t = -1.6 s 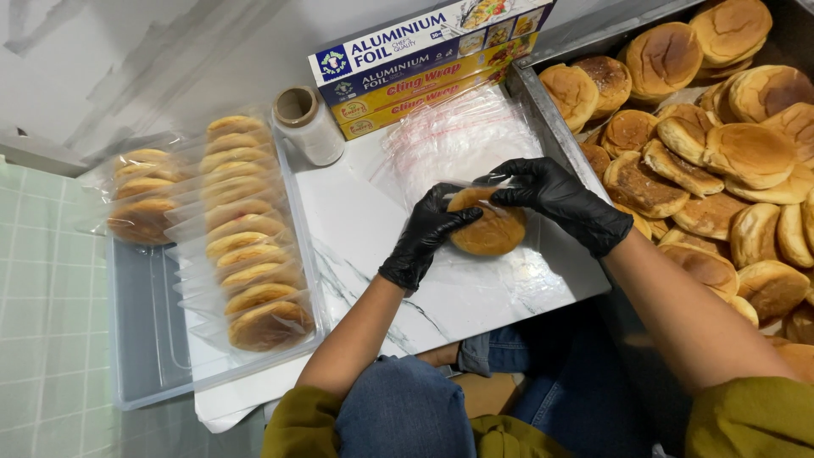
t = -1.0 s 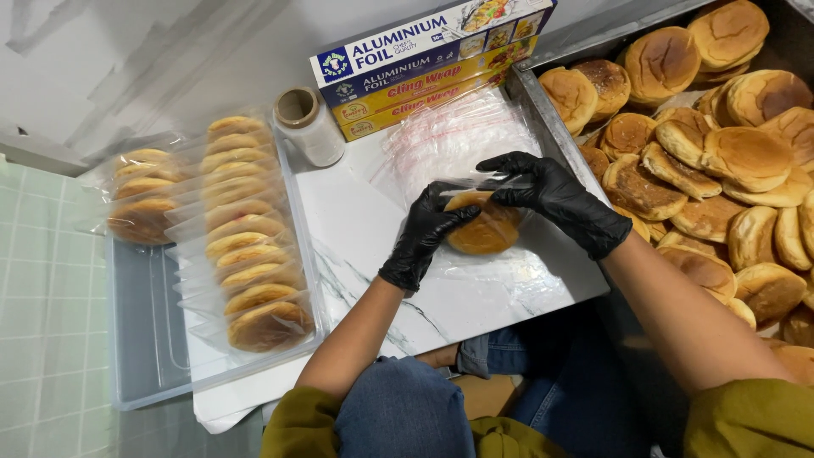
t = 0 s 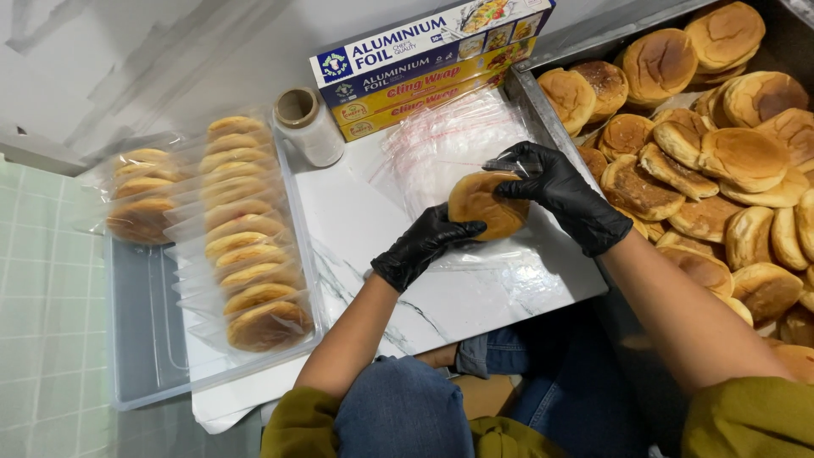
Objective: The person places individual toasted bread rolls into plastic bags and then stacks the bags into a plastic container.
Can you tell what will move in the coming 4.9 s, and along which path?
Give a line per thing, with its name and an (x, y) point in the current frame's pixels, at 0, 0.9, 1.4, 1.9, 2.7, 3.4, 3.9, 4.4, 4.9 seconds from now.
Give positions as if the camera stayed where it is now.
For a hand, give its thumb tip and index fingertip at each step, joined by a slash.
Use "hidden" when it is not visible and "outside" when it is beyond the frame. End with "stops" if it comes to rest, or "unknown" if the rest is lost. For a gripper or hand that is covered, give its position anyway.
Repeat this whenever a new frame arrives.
toasted bread roll in a clear plastic bag: (488, 206) (487, 215) (489, 227) (483, 227) (473, 210) (472, 205) (474, 204) (473, 203) (491, 184)
left hand: (486, 229)/(480, 211) (477, 225)/(472, 208) (481, 227)/(477, 206) (476, 213)/(469, 193) (471, 204)/(455, 178) (469, 199)/(451, 173) stops
right hand: (486, 198)/(493, 163) (484, 195)/(485, 174) (482, 216)/(481, 196) (482, 198)/(491, 185) (517, 147)/(516, 133) (510, 151)/(517, 144) (515, 148)/(525, 142) (496, 165)/(484, 155) (526, 133)/(504, 140)

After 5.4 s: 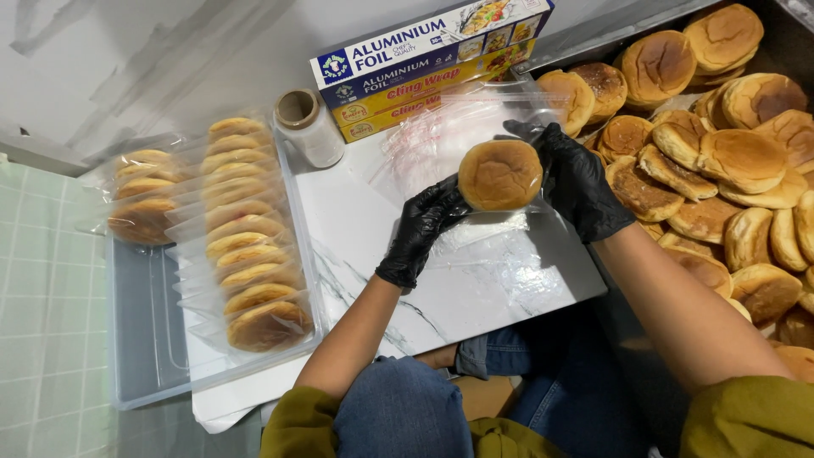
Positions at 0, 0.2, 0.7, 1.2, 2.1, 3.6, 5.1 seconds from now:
toasted bread roll in a clear plastic bag: (500, 176) (503, 179) (483, 210) (500, 183) (487, 208) (485, 209) (445, 177)
left hand: (458, 196)/(455, 178) (453, 192)/(455, 176) (440, 182)/(446, 170) (463, 196)/(462, 191) (444, 190)/(450, 173) (468, 213)/(470, 195) (426, 183)/(425, 171)
right hand: (551, 123)/(547, 142) (535, 106)/(529, 131) (522, 162)/(500, 164) (541, 135)/(541, 156) (509, 147)/(502, 163) (522, 142)/(525, 143) (500, 169)/(502, 171)

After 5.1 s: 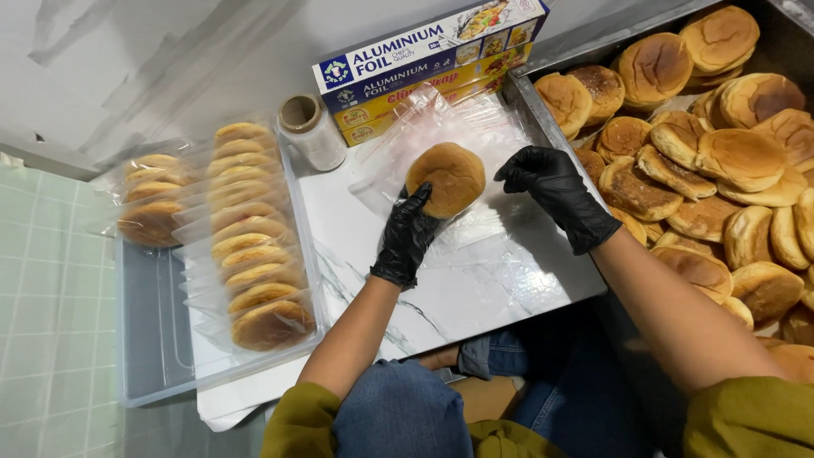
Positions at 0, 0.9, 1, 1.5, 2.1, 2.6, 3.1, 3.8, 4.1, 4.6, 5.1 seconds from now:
toasted bread roll in a clear plastic bag: (445, 179) (458, 187) (462, 191) (469, 197) (483, 207) (497, 206) (504, 196) (509, 182) (511, 175) (511, 176) (494, 214)
left hand: (426, 186)/(425, 174) (437, 193)/(436, 177) (440, 195)/(441, 179) (446, 201)/(449, 187) (462, 210)/(466, 192) (472, 227)/(474, 204) (472, 232)/(472, 188) (465, 207)/(462, 177) (457, 196)/(455, 182) (434, 187)/(442, 181) (450, 192)/(462, 180)
right hand: (499, 171)/(501, 173) (500, 162)/(500, 162) (498, 166)/(499, 164) (492, 160)/(494, 161) (499, 145)/(495, 148) (524, 158)/(514, 176) (541, 142)/(532, 165) (556, 133)/(545, 154) (551, 123)/(539, 145) (559, 131)/(537, 143) (513, 162)/(504, 178)

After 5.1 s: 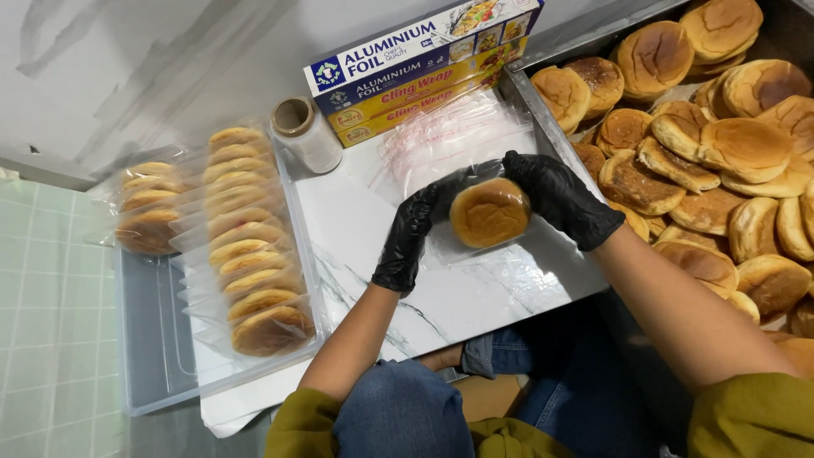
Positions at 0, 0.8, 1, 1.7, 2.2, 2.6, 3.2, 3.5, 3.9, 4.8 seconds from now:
toasted bread roll in a clear plastic bag: (490, 212) (488, 217) (489, 214) (503, 177) (509, 172) (492, 200) (488, 206) (462, 187) (451, 180) (475, 195)
left hand: (443, 192)/(456, 180) (421, 186)/(432, 204) (415, 187)/(436, 178) (459, 202)/(464, 199) (447, 203)/(454, 200) (432, 177)/(437, 168) (475, 218)/(465, 206) (451, 197)/(440, 188) (442, 190)/(431, 182) (465, 204)/(454, 190)
right hand: (507, 159)/(499, 176) (506, 170)/(496, 188) (508, 169)/(496, 189) (556, 128)/(542, 150) (563, 123)/(547, 141) (530, 142)/(512, 161) (530, 117)/(498, 126) (490, 166)/(496, 161) (495, 178)/(499, 173) (494, 155)/(492, 152)

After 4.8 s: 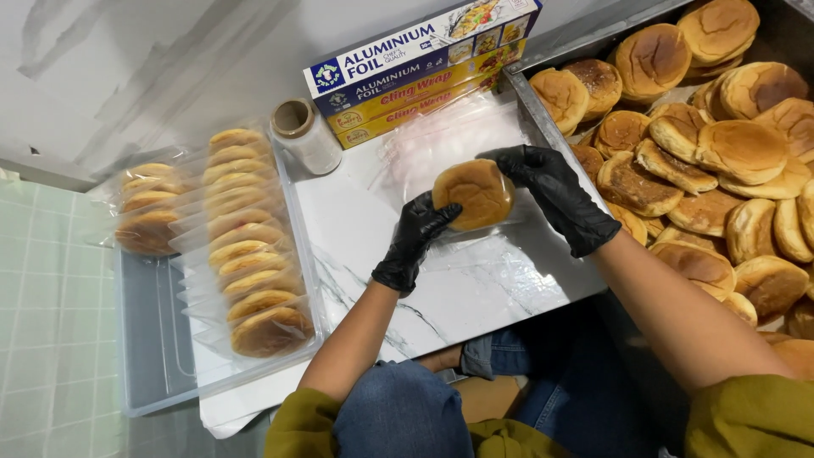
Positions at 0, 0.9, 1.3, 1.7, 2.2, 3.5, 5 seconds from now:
toasted bread roll in a clear plastic bag: (473, 195) (478, 209) (483, 212) (486, 212) (471, 208) stops
left hand: (463, 204)/(452, 190) (426, 183)/(385, 149) (431, 196)/(434, 170) (440, 192)/(442, 175) (428, 183)/(427, 178) (431, 182)/(418, 175) (427, 181)/(417, 180)
right hand: (492, 155)/(490, 152) (498, 160)/(503, 152) (512, 155)/(524, 122) (510, 164)/(500, 149) (499, 157)/(496, 141) (502, 162)/(495, 149) (500, 168)/(500, 160)

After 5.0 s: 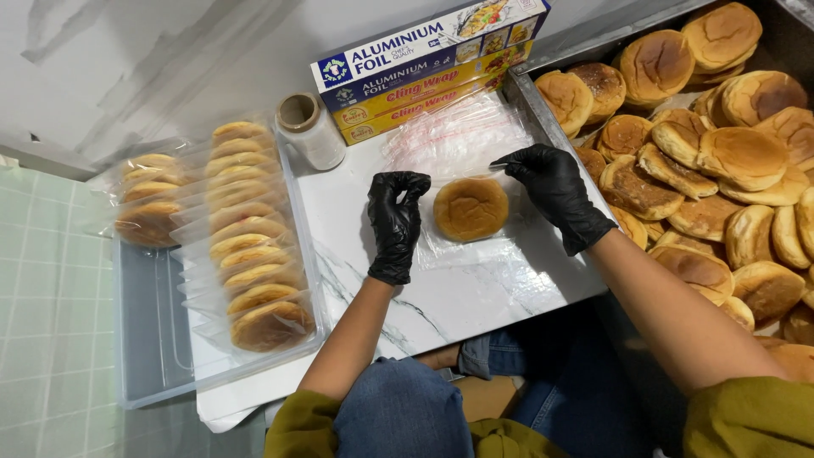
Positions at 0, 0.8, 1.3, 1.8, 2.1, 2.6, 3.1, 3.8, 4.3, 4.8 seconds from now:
toasted bread roll in a clear plastic bag: (471, 209) (477, 206) (474, 211) (478, 207) (472, 203) (468, 203) (481, 225) (468, 205) stops
left hand: (433, 179)/(422, 178) (420, 180)/(426, 184) (408, 184)/(412, 173) (472, 210)/(454, 177) (469, 207)/(451, 179) (467, 206)/(449, 181) (476, 230)/(465, 198) (464, 207)/(446, 180) stops
right hand: (506, 168)/(505, 159) (516, 151)/(517, 157) (514, 158)/(511, 166) (521, 153)/(518, 160) (515, 148)/(520, 154) (528, 139)/(529, 146) (476, 202)/(483, 192) (499, 173)/(503, 165) (526, 138)/(511, 136) (480, 199)/(485, 185)

